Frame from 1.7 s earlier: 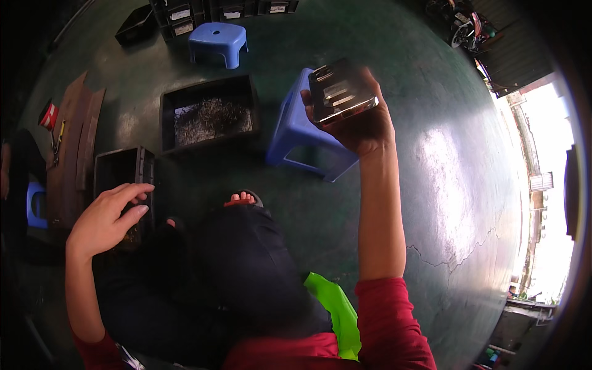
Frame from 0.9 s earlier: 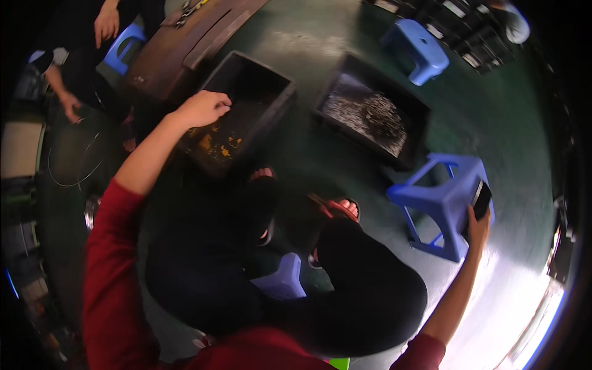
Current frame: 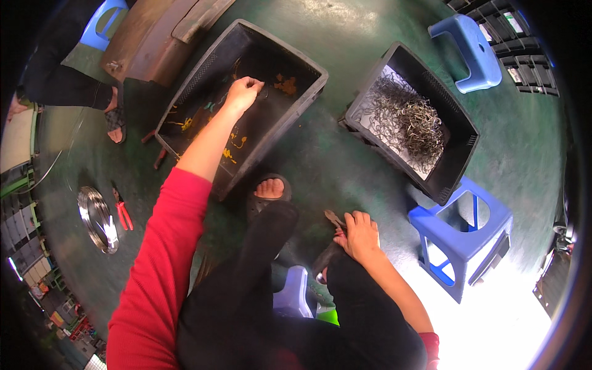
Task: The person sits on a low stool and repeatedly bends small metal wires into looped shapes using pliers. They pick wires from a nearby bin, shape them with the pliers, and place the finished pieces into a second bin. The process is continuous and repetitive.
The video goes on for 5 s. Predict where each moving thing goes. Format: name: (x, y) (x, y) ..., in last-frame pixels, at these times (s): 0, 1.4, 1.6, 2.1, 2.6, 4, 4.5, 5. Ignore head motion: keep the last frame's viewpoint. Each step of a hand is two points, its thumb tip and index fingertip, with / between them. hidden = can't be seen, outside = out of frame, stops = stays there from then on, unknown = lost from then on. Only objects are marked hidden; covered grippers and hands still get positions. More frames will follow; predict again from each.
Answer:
red-handled pliers: (340, 227) (372, 157) (379, 156) (381, 158) (383, 180) (377, 204) (379, 206) (380, 199)
small bent metal wire: hidden (341, 148) (344, 153) (347, 167) stops
left hand: (262, 84)/(259, 86) (322, 139)/(322, 139) (326, 150)/(325, 151) (330, 176)/(331, 172) (336, 168)/(338, 174) (331, 170)/(316, 194) (339, 167)/(310, 199) (339, 165)/(309, 197)
right hand: (340, 238)/(346, 216) (350, 163)/(354, 145) (357, 165)/(361, 145) (360, 172)/(363, 150) (371, 187)/(368, 170) (368, 217)/(370, 205) (375, 217)/(376, 201) (389, 212)/(384, 188)

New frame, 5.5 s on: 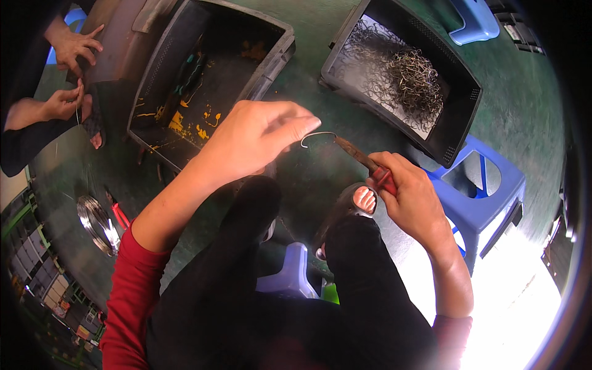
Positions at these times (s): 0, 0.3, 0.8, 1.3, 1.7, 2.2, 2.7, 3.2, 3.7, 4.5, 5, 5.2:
red-handled pliers: (375, 170) (369, 174) (367, 180) (368, 183) (372, 189) (375, 187) (372, 178) (368, 173) (352, 194) (366, 185) (372, 169) (375, 166)
small bent metal wire: (315, 134) (325, 132) (322, 137) (326, 144) (345, 158) (346, 155) (345, 144) (340, 136) (323, 112) (325, 130) stops
left hand: (310, 122)/(306, 132) (314, 135)/(323, 138) (310, 140)/(325, 141) (315, 147)/(331, 143) (325, 158)/(343, 155) (327, 160)/(345, 154) (332, 154)/(348, 149) (328, 144)/(338, 144) (317, 117)/(334, 117) (297, 112)/(306, 130) (316, 131)/(302, 170) (316, 130)/(301, 170)
right hand: (376, 186)/(374, 161) (362, 189)/(362, 173) (356, 197)/(354, 184) (359, 198)/(353, 183) (352, 206)/(356, 200) (353, 198)/(356, 194) (352, 186)/(360, 180) (352, 183)/(356, 171) (349, 201)/(320, 203) (349, 194)/(346, 194) (377, 180)/(379, 156) (383, 175)/(385, 148)

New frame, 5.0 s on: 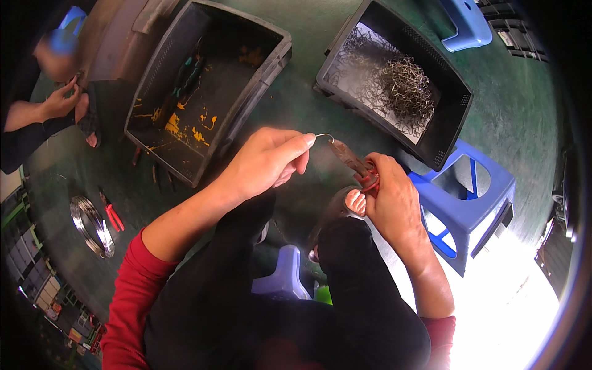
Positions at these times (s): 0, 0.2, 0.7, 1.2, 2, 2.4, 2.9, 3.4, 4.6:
red-handled pliers: (364, 172) (366, 169) (363, 175) (363, 185) (351, 189) (337, 201) (343, 202) (349, 188) (344, 207)
small bent metal wire: (322, 135) (321, 135) (310, 145) (323, 144) (308, 134) (308, 128) (305, 150) (307, 143) (316, 150)
left hand: (311, 135)/(297, 172) (311, 134)/(297, 171) (308, 124)/(306, 136) (311, 146)/(320, 147) (309, 134)/(318, 138) (295, 132)/(307, 124) (300, 144)/(310, 138) (302, 132)/(321, 125) (309, 139)/(326, 129)
right hand: (369, 183)/(371, 159) (374, 177)/(376, 151) (361, 186)/(366, 171) (350, 198)/(349, 190) (338, 204)/(335, 194) (323, 213)/(309, 206) (328, 213)/(321, 208) (340, 196)/(348, 179) (337, 217)/(323, 225)

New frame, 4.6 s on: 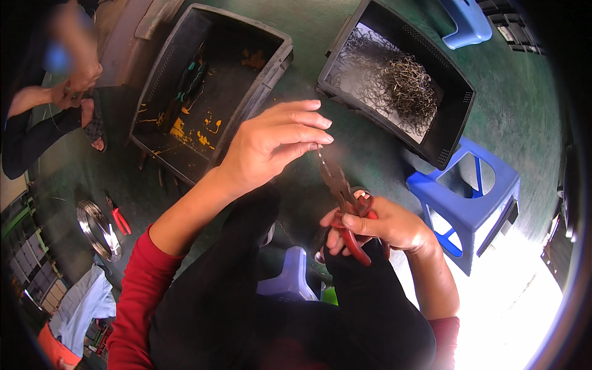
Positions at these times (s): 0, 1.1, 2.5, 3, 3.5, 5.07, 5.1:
red-handled pliers: (348, 207) (361, 190) (365, 184) (356, 189) (359, 188) (361, 186) (365, 188)
small bent metal wire: (319, 151) (328, 156) (325, 139) (324, 145) (329, 151) stops
left hand: (312, 140)/(328, 130) (314, 161)/(332, 158) (313, 157)/(321, 138) (302, 150)/(307, 144) (310, 143)/(309, 152) (314, 155)/(324, 165) (313, 153)/(322, 162)
right hand: (341, 217)/(328, 226) (348, 201)/(347, 196) (351, 195)/(350, 189) (340, 199)/(345, 185) (342, 197)/(348, 191) (351, 194)/(351, 172) (350, 192)/(349, 176)

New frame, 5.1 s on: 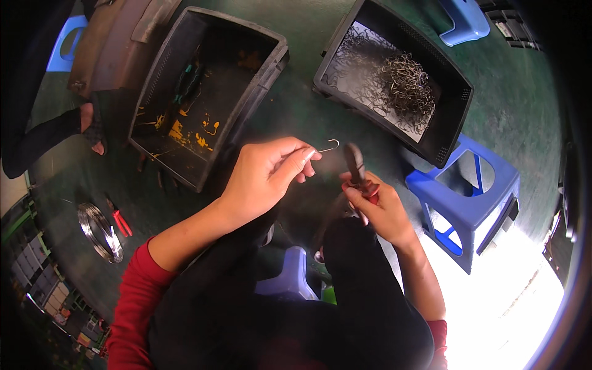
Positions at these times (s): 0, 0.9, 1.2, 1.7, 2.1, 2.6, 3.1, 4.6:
red-handled pliers: (363, 184) (385, 158) (402, 134) (410, 133) (375, 157) (348, 188) (352, 187) (354, 191)
small bent metal wire: (328, 147) (333, 166) (354, 135) hidden hidden hidden hidden hidden
left hand: (308, 149)/(318, 158) (303, 154)/(312, 186) (294, 145)/(306, 168) (323, 168)/(330, 160) (318, 179)/(311, 196) (298, 184)/(305, 178) (307, 188)/(312, 184) (200, 112)/(206, 108)
right hand: (347, 188)/(346, 173) (352, 164)/(358, 139) (376, 135)/(375, 118) (396, 120)/(390, 109) (356, 165)/(358, 155) (337, 200)/(337, 196) (341, 194)/(340, 192) (344, 197)/(344, 195)

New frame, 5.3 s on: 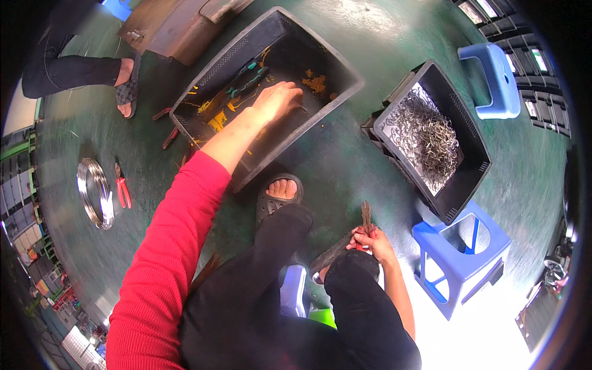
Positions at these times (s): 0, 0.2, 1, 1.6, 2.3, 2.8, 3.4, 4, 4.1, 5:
red-handled pliers: (366, 230) (364, 226) (370, 218) (370, 222) (370, 225) (371, 230) (375, 238) (372, 241) (372, 242) (377, 245)
small bent metal wire: (302, 107) (289, 85) (349, 163) (350, 174) (351, 180) (352, 186) (366, 208) (366, 204) (366, 205) (370, 213)
left hand: (294, 105)/(298, 96) (284, 89)/(281, 86) (341, 169)/(341, 175) (338, 180)/(343, 171) (338, 185)/(345, 177) (339, 184)/(346, 180) (353, 201)/(367, 204) (347, 200)/(366, 199) (347, 200)/(366, 199) (354, 207)/(370, 208)
right hand: (355, 235)/(354, 232) (353, 232)/(354, 226) (359, 234)/(354, 215) (360, 234)/(360, 216) (360, 237)/(359, 221) (359, 240)/(357, 228) (359, 244)/(358, 238) (357, 248)/(351, 230) (357, 250)/(350, 230) (358, 249)/(357, 241)

